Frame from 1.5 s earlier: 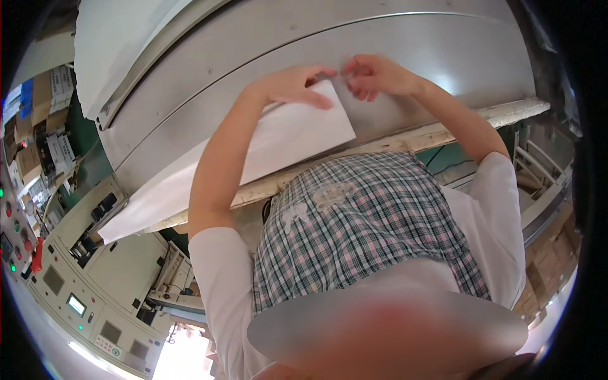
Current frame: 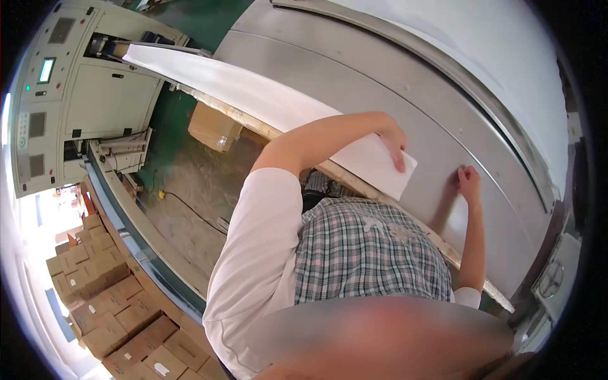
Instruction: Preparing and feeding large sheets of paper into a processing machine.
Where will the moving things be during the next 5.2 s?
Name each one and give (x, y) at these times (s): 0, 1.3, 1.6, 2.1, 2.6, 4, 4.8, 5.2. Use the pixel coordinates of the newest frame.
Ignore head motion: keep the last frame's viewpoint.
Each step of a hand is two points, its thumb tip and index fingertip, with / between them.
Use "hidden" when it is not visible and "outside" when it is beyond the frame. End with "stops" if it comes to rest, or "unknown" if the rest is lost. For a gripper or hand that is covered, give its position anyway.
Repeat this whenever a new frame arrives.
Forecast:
long white paper bundle: (280, 107) outside outside outside outside hidden hidden hidden
long white paper bundle: hidden hidden hidden hidden hidden (401, 33) (460, 71) (480, 89)
left hand: (396, 172)/(392, 159) outside outside/(284, 1) outside outside (348, 17)/outside (309, 7)/outside (292, 8)/outside
right hand: (460, 169)/(462, 176) (430, 181)/(446, 180) (430, 177)/(445, 178) (428, 179)/(444, 178) (428, 180)/(444, 180) (396, 7)/(404, 14) (511, 128)/(519, 104) (543, 182)/(548, 163)

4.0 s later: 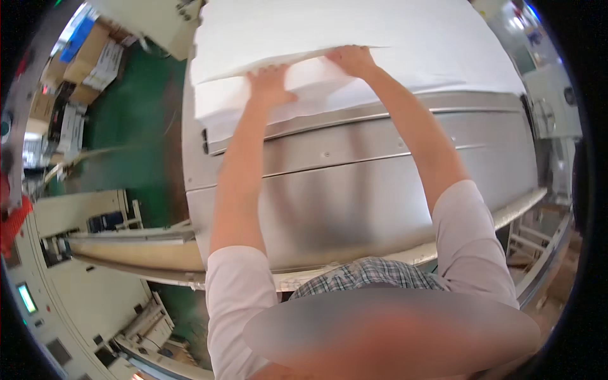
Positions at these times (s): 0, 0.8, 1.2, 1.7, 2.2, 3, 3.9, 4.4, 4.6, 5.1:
long white paper bundle: (347, 81) (406, 74) (426, 74) (440, 66) (468, 156) (440, 207) (443, 178) (396, 182) (374, 187) (372, 191)
left hand: (292, 100)/(284, 66) (246, 114)/(239, 83) (226, 124)/(222, 95) (218, 104)/(211, 78) (223, 191)/(205, 166) (237, 260)/(234, 233) (378, 205)/(383, 198) (291, 209)/(281, 203) (210, 218)/(200, 215) (272, 180)/(261, 174)
right hand: (329, 56)/(335, 56) (467, 85)/(458, 58) (502, 89)/(496, 72) (518, 83)/(519, 69) (539, 144)/(541, 133) (529, 173)/(524, 164) (487, 149)/(487, 143) (440, 185)/(440, 175) (419, 196)/(416, 191) (383, 205)/(371, 196)

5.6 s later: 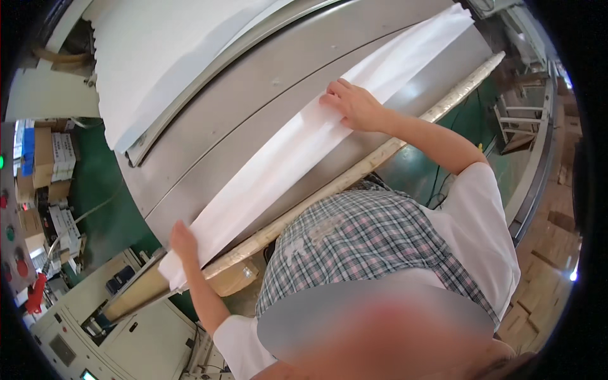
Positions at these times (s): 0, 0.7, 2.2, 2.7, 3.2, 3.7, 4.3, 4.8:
long white paper bundle: (304, 142) (356, 79) (365, 72) (345, 115) (278, 194) (201, 254) (83, 291) (83, 291)
left hand: (180, 225)/(180, 225) (208, 186)/(197, 191) (219, 179)/(206, 187) (232, 219)/(216, 215) (241, 209)/(230, 210) (268, 205)/(255, 203) (148, 174)/(146, 170) (135, 148)/(139, 154)
right hand: (344, 115)/(325, 101) (425, 26)/(416, 15) (429, 6)/(429, 2) (431, 41)/(419, 34) (381, 102)/(359, 100) (291, 164)/(284, 156) (276, 80)/(280, 77) (280, 81)/(284, 79)

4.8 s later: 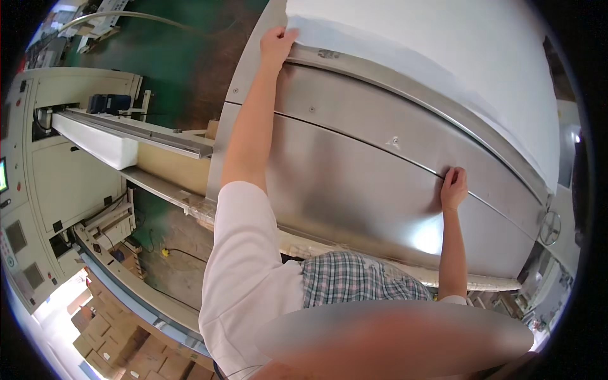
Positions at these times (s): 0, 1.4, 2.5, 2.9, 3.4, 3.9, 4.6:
long white paper bundle: hidden hidden (448, 89) (477, 111) (485, 117) (518, 160) (441, 239)
left hand: (296, 34)/(289, 42) (332, 8)/(317, 7) (362, 62)/(366, 22) (329, 61)/(332, 23) (322, 56)/(331, 29) (313, 32)/outside (267, 217)/(268, 194)
right hand: (452, 168)/(453, 170) (452, 169)/(453, 171) (485, 99)/(490, 91) (526, 169)/(530, 141) (545, 179)/(548, 168) (559, 213)/(565, 207) (509, 272)/(515, 263)

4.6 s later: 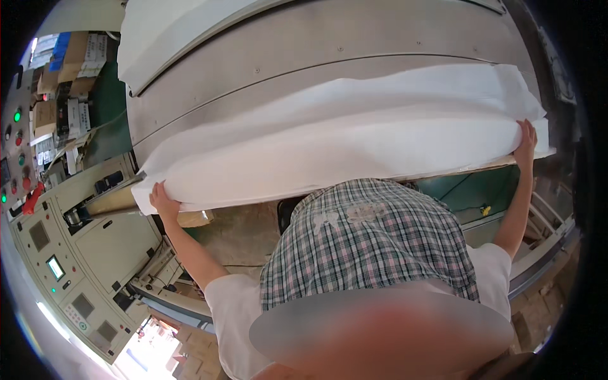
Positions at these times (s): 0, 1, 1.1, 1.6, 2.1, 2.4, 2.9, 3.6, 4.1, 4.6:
long white paper bundle: (342, 138) (335, 100) (334, 95) (282, 100) (223, 121) (209, 127) (213, 124) (272, 122) (309, 101) (339, 92)
left hand: (175, 196)/(164, 181) (161, 131)/(162, 124) (194, 128)/(195, 118) (207, 143)/(199, 133) (123, 171)/(120, 169) (145, 138)/(147, 133) (130, 158)/(129, 159) (138, 173)/(139, 174) (175, 144)/(172, 141) (188, 137)/(181, 137)
right hand: (521, 137)/(520, 120) (506, 58)/(502, 50) (485, 48)/(483, 42) (310, 90)/(301, 72) (220, 136)/(208, 129) (197, 146)/(184, 148) (190, 154)/(178, 154) (298, 121)/(282, 106) (452, 65)/(448, 49) (519, 77)/(518, 69)

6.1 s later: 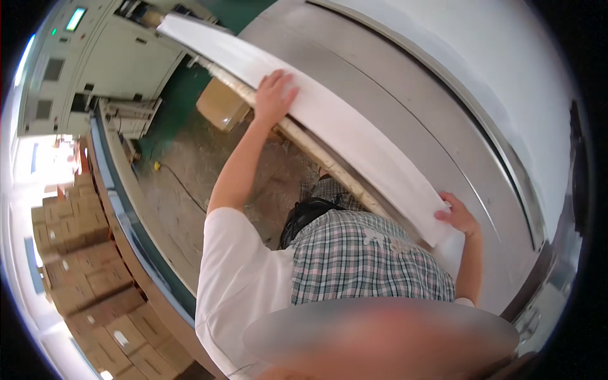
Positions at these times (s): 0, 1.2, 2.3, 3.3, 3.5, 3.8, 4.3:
long white paper bundle: (328, 119) outside outside outside outside outside hidden
long white paper bundle: hidden hidden hidden (411, 34) (424, 43) (454, 70) (489, 109)
left hand: (293, 88)/(290, 76) (301, 21)/(303, 19) outside (370, 20)/(382, 3) (362, 16)/outside (349, 10)/outside (323, 4)/outside
right hand: (436, 216)/(437, 196) (415, 103)/(417, 109) (413, 109)/(414, 114) (394, 6)/(401, 10) (441, 36)/(451, 47) (482, 91)/(493, 90) (534, 219)/(541, 199)

